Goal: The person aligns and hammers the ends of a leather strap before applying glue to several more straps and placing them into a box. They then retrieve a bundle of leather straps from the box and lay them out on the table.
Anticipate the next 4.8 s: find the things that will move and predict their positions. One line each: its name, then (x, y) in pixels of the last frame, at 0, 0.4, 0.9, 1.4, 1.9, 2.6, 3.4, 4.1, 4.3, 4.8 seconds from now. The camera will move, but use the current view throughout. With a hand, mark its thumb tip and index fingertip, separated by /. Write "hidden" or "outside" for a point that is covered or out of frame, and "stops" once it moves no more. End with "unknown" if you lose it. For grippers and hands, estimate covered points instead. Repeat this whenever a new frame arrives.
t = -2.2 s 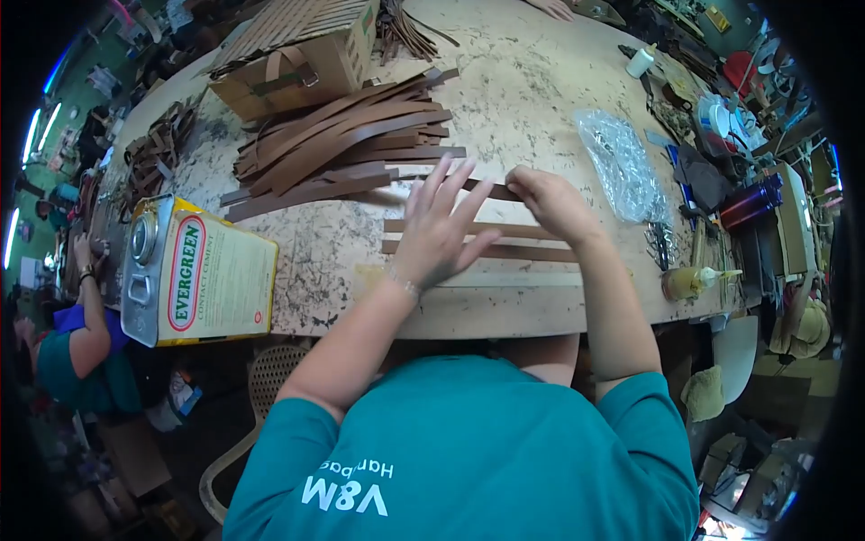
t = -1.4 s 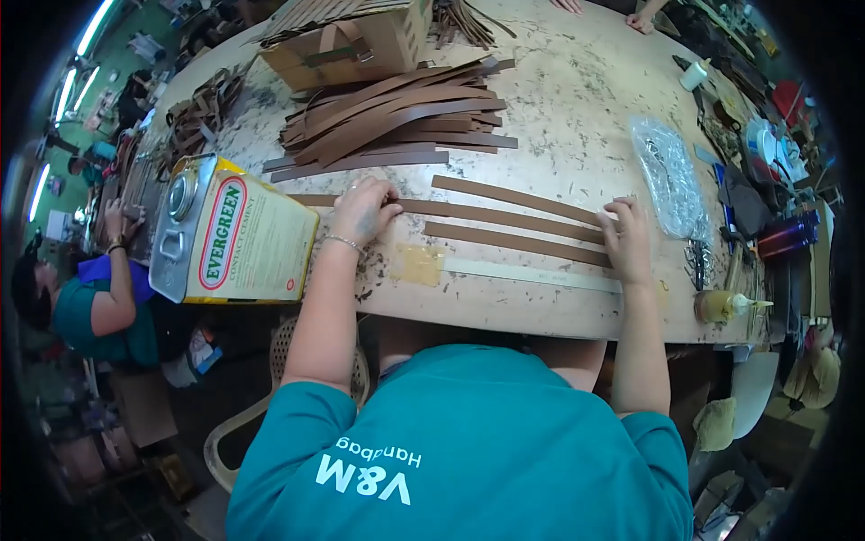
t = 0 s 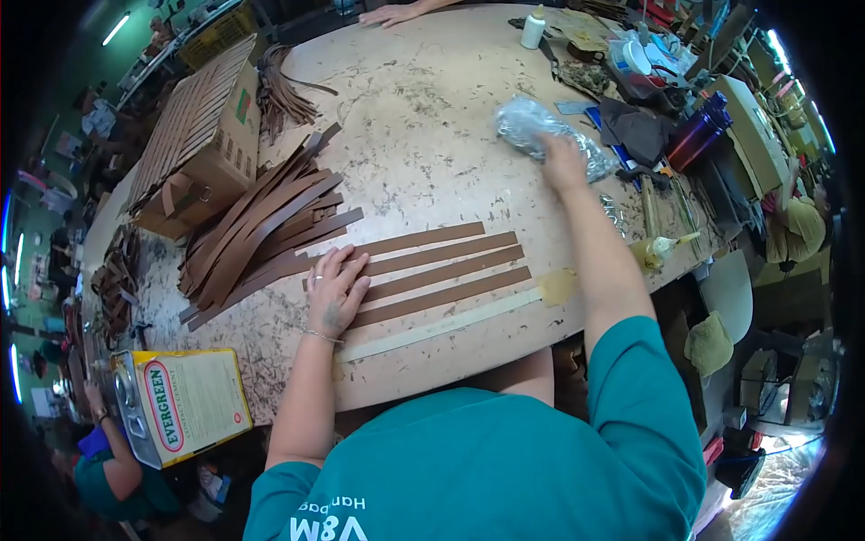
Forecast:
brown leather strap: (397, 243) (371, 255) (389, 250) (425, 252) (425, 238) stops
clear plastic bag of metal buckles: (551, 138) (569, 130) (582, 138) stops
large bunch of brown leather straps: hidden hidden hidden hidden (602, 423) (585, 435) (601, 428) (593, 404) (592, 408) (586, 384)
left hand: (368, 282)/(365, 259) (371, 291)/(363, 265) (388, 292)/(369, 258) (342, 305)/(327, 274) (301, 304)/(309, 282) (306, 292)/(305, 280) (308, 289)/(304, 281) (297, 292)/(303, 284) stops
right hand: (545, 152)/(537, 134) (587, 149)/(585, 132) (482, 247)/(486, 218) (500, 276)/(517, 230) (599, 441)/(608, 439) (634, 492)/(626, 503) (617, 460)/(611, 458) (594, 413)/(588, 399) (597, 419)/(589, 406) (562, 377)/(561, 372)

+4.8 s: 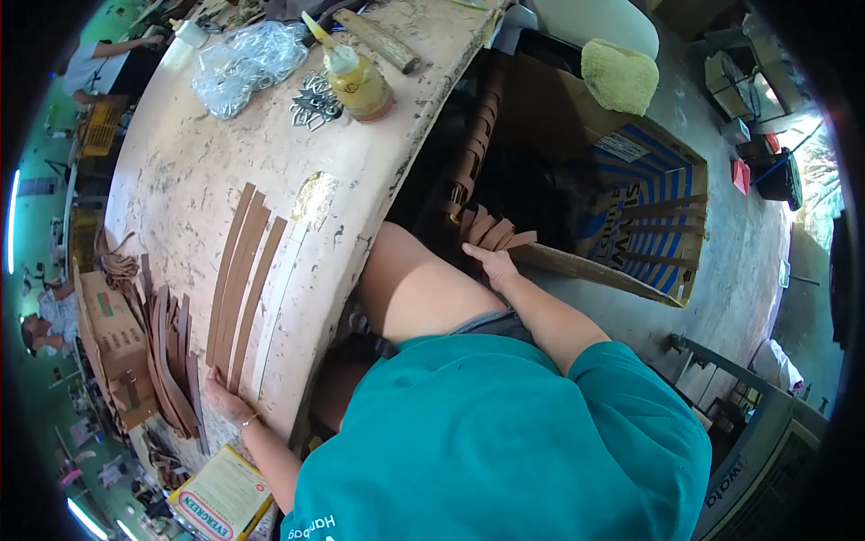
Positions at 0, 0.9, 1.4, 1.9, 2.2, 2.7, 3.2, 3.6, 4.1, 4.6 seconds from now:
large bunch of brown leather straps: (493, 234) (469, 160) (497, 97) (483, 123) (483, 123) (483, 123) (493, 102) (495, 110) (488, 122) (488, 122)
bunch of brown leather straps: (477, 142) (477, 142) (470, 164) (463, 188) (468, 188) (470, 180) (483, 142) (489, 134) (476, 146) (476, 146)
small bunch of brown leather straps: (662, 229) (662, 229) (662, 229) (662, 229) (662, 229) (662, 229) (662, 229) (662, 229) (662, 229) (680, 213)
left hand: (206, 381)/(214, 366) (208, 380)/(217, 366) (209, 380)/(217, 367) (210, 381)/(218, 368) (210, 381)/(217, 368) (211, 378)/(216, 368) (213, 377)/(218, 370) (213, 375)/(216, 369) (210, 369)/(208, 368) (385, 174)/(359, 192)
right hand: (465, 247)/(471, 238) (449, 137)/(447, 134) (483, 73)/(469, 76) (471, 202)/(470, 177) (463, 195)/(469, 177) (466, 184)/(470, 165) (488, 56)/(499, 49) (484, 109)/(491, 86) (663, 248)/(664, 253) (693, 202)/(689, 204)

